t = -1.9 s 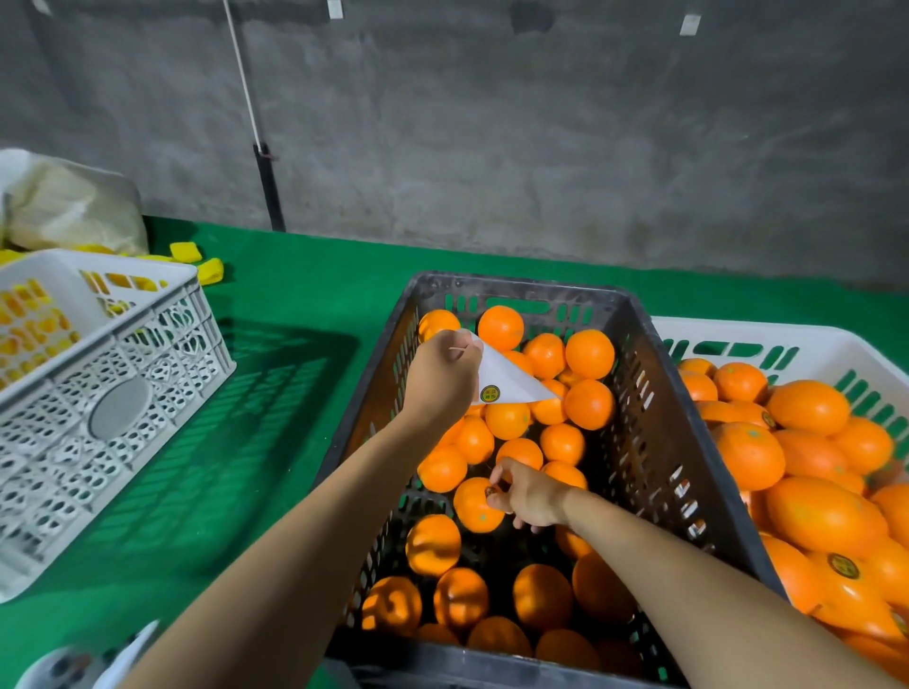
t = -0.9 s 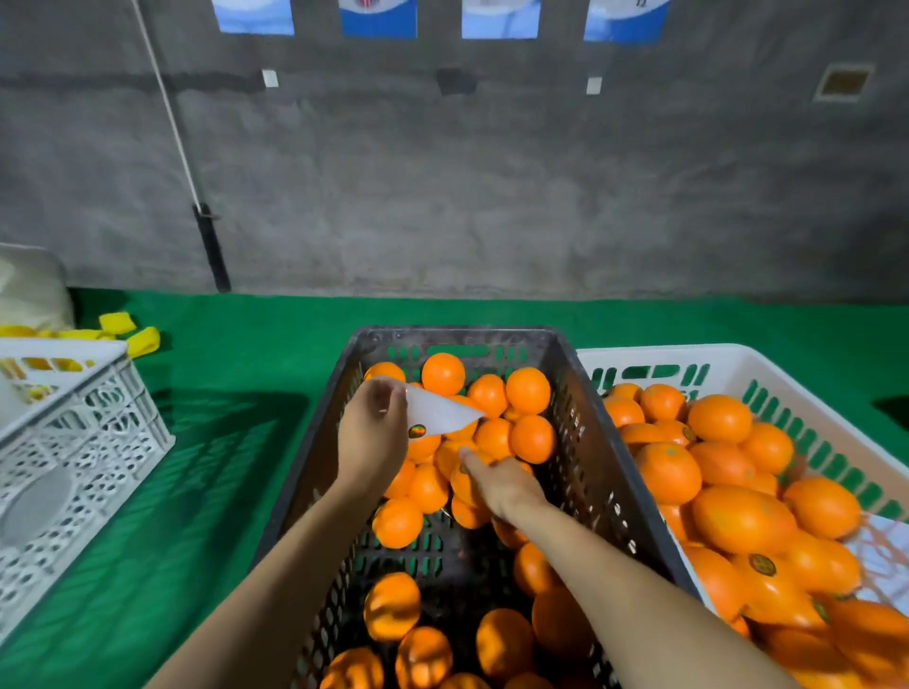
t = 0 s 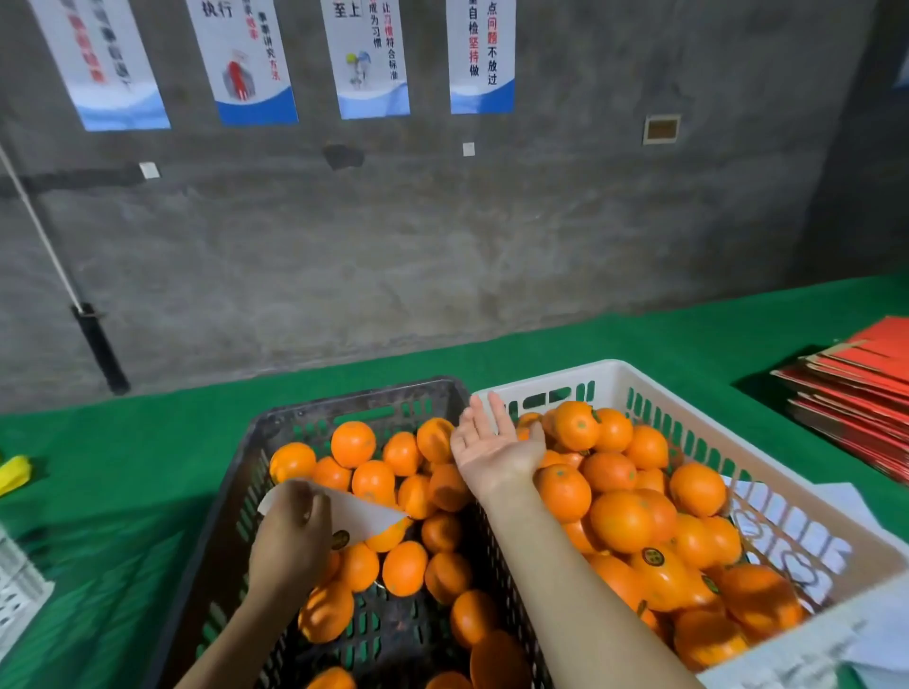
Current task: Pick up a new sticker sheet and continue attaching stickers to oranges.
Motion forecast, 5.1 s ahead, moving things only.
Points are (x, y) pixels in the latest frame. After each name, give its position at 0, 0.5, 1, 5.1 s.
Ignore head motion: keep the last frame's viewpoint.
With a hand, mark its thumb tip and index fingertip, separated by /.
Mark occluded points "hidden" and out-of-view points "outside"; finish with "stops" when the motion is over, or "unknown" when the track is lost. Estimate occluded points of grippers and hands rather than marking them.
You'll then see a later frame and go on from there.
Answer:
nearly empty white sticker sheet: (352, 519) (332, 504) (314, 495) (305, 480)
orange: (355, 565) (355, 565) (355, 565) (341, 595)
left hand: (322, 489)/(322, 507) (317, 483)/(318, 507) (303, 478)/(323, 489) (299, 472)/(301, 492)
right hand: (530, 414)/(480, 393) (349, 497)/(348, 478) (347, 511)/(332, 499) (325, 597)/(360, 599)

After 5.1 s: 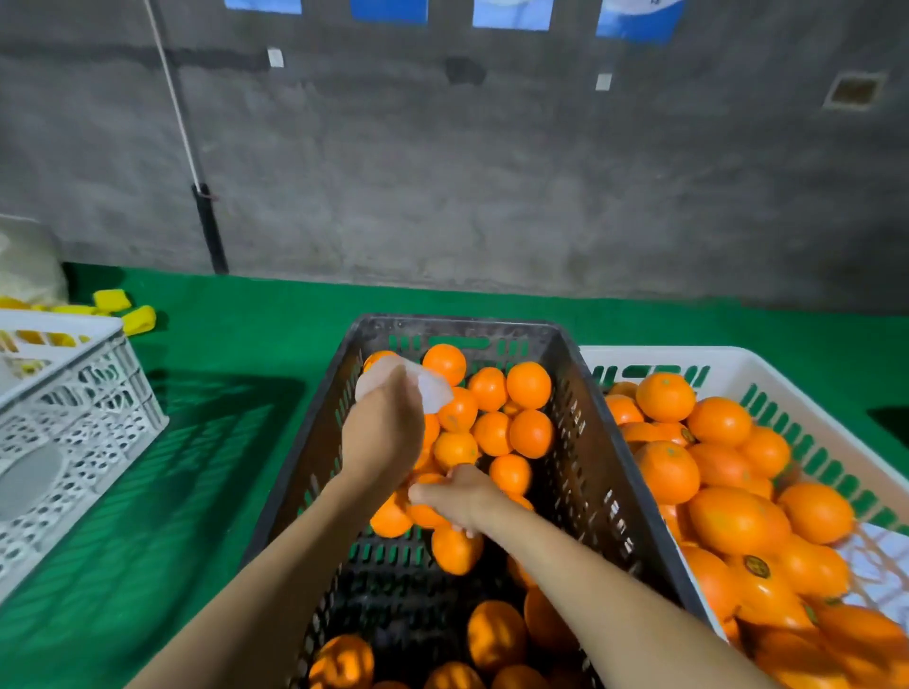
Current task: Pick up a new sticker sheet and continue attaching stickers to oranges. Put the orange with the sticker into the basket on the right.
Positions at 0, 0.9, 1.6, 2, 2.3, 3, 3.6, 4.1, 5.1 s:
nearly empty white sticker sheet: (419, 386) (446, 414) (473, 399) (712, 481) outside outside outside stops
orange: (426, 501) (762, 437) (779, 485) stops
left hand: (409, 377)/(407, 397) (439, 411)/(440, 408) (430, 349)/(400, 318) (663, 434)/(670, 435) outside outside outside outside outside
right hand: (409, 499)/(440, 511) (588, 355)/(597, 344) (504, 372)/(509, 384) (826, 430)/(805, 407) outside outside outside outside outside

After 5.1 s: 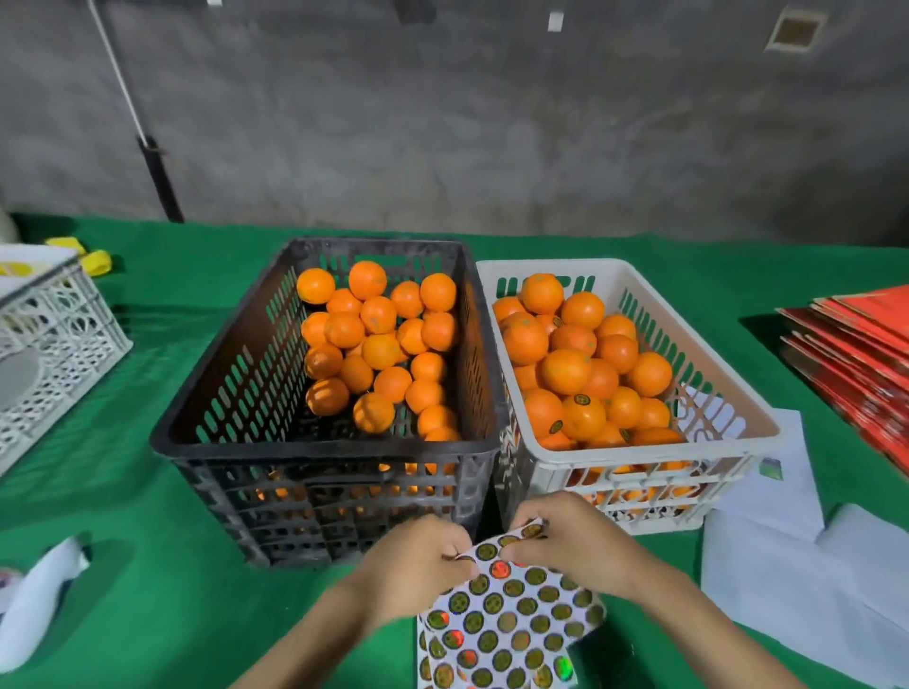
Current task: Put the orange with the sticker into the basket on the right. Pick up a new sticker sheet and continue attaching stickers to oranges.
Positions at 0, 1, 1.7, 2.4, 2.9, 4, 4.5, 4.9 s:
full sheet of round stickers: (511, 614) (366, 314) (361, 354) (355, 348) (354, 339) (348, 337) (350, 324) (352, 314)
orange: hidden hidden hidden hidden (395, 451) (395, 451) (417, 379) (435, 321)
left hand: (480, 561)/(455, 574) (360, 285)/(361, 301) (363, 281)/(343, 297) (358, 295)/(347, 306) (351, 296)/(352, 311) (338, 285)/(339, 274) unknown
right hand: (501, 552)/(514, 556) (367, 272)/(368, 264) (368, 294)/(363, 283) (360, 284)/(366, 306) (366, 295)/(377, 320) (391, 441)/(400, 431) unknown

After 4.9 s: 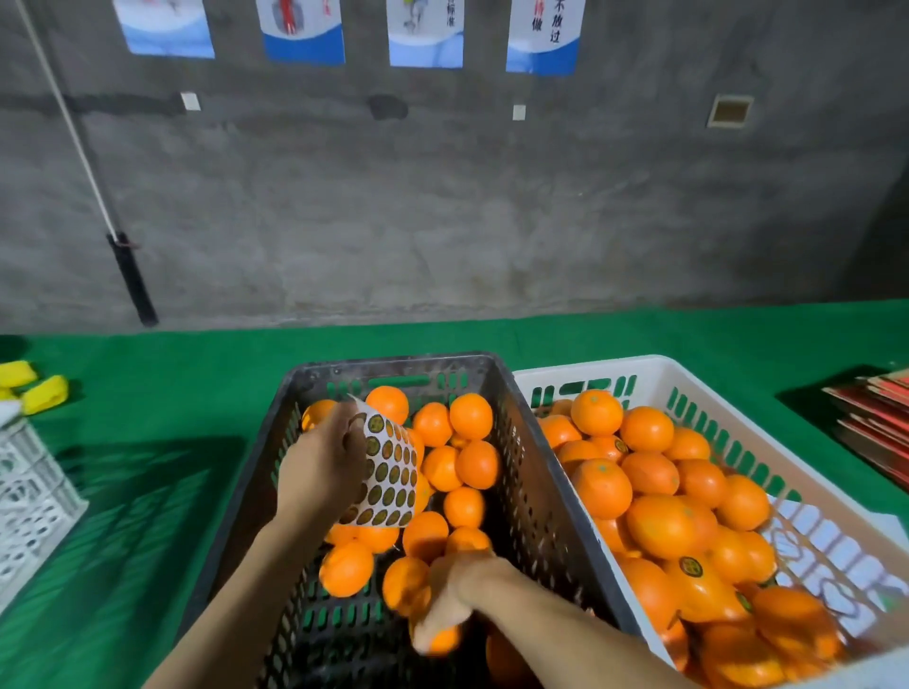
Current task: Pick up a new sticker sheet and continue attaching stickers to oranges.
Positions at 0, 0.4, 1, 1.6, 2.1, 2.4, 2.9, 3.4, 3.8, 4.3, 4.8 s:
full sheet of round stickers: (381, 469) (384, 444) (401, 468) (400, 505) (397, 508) (396, 509) (399, 499) (373, 430) (377, 432) (376, 431) (369, 417)
orange: (494, 477) (507, 403) (625, 442) stops
orange: hidden (455, 611) (455, 611) (455, 611) (455, 611) (455, 611) (455, 611) (455, 611) (455, 611) (441, 639) (431, 518)
left hand: (355, 417)/(354, 426) (341, 407)/(341, 410) (376, 424)/(377, 431) (392, 446)/(417, 437) (380, 464)/(395, 412) (391, 440)/(391, 417) (363, 442)/(366, 416) (317, 415)/(334, 397) (322, 414)/(337, 398) (319, 420)/(336, 400) (313, 420)/(326, 394)

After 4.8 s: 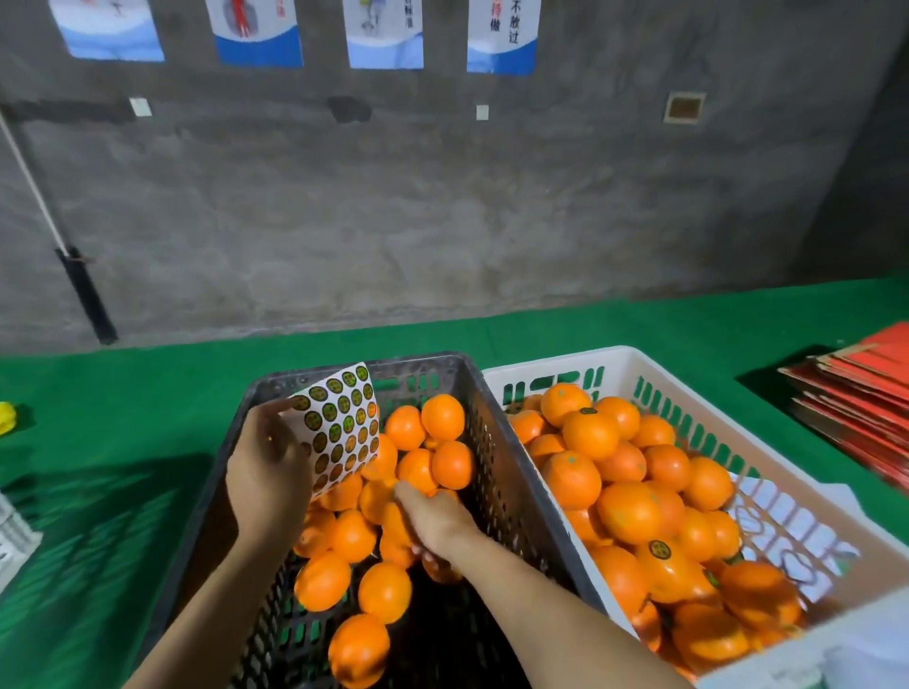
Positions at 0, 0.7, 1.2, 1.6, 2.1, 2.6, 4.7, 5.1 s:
full sheet of round stickers: (335, 425) (376, 439) (430, 479) (502, 443) (577, 458) (575, 463) (582, 394) (592, 410)
orange: (402, 523) (538, 403) (527, 404) (527, 404) (527, 404) (527, 404) hidden hidden
orange: hidden hidden hidden hidden hidden hidden (705, 501) (709, 557)
left hand: (277, 432)/(289, 404) (323, 425)/(338, 417) (382, 444)/(403, 430) (465, 373)/(467, 363) (520, 418)/(492, 386) (526, 444)/(514, 430) (549, 401)/(542, 380) (556, 406)/(552, 389)
right hand: (392, 482)/(405, 539) (555, 412)/(491, 390) (548, 398)/(488, 390) (554, 365)/(538, 391) (606, 540)/(598, 476) (582, 487)/(554, 419) (686, 497)/(662, 480) (668, 514)/(644, 515)

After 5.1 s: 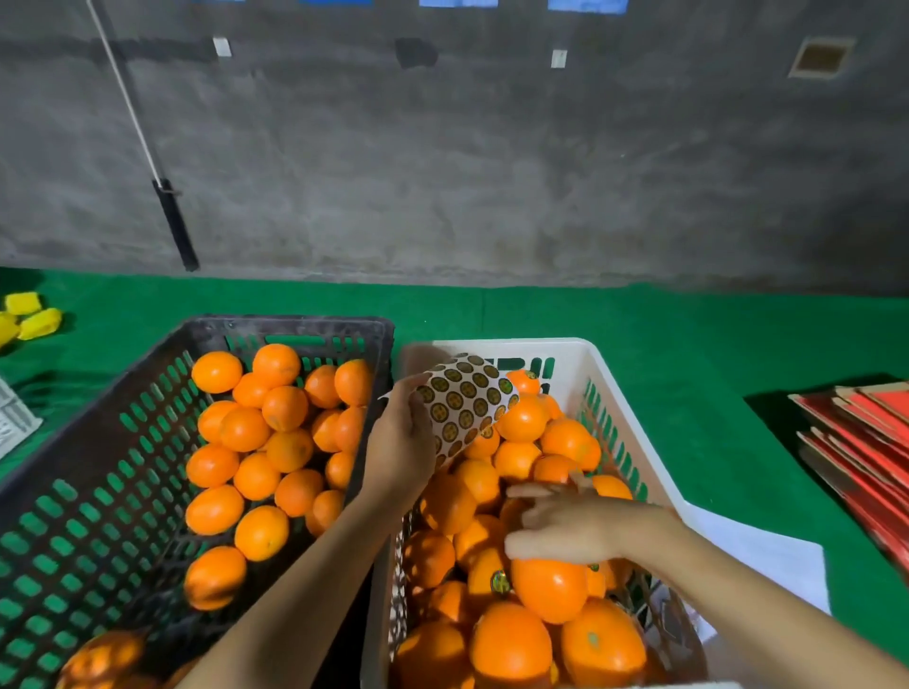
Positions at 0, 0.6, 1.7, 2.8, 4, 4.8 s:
full sheet of round stickers: (459, 402) (457, 396) (432, 376) (237, 395) (186, 456) (191, 412)
left hand: (412, 391)/(424, 373) (410, 385)/(420, 367) (384, 378)/(393, 356) (203, 354)/(248, 359) (188, 379)/(164, 426) (157, 371)/(166, 396)
right hand: (485, 529)/(510, 523) (516, 540)/(501, 504) (500, 424)/(492, 408) (218, 378)/(230, 354) (191, 417)/(194, 404) (227, 527)/(226, 540)

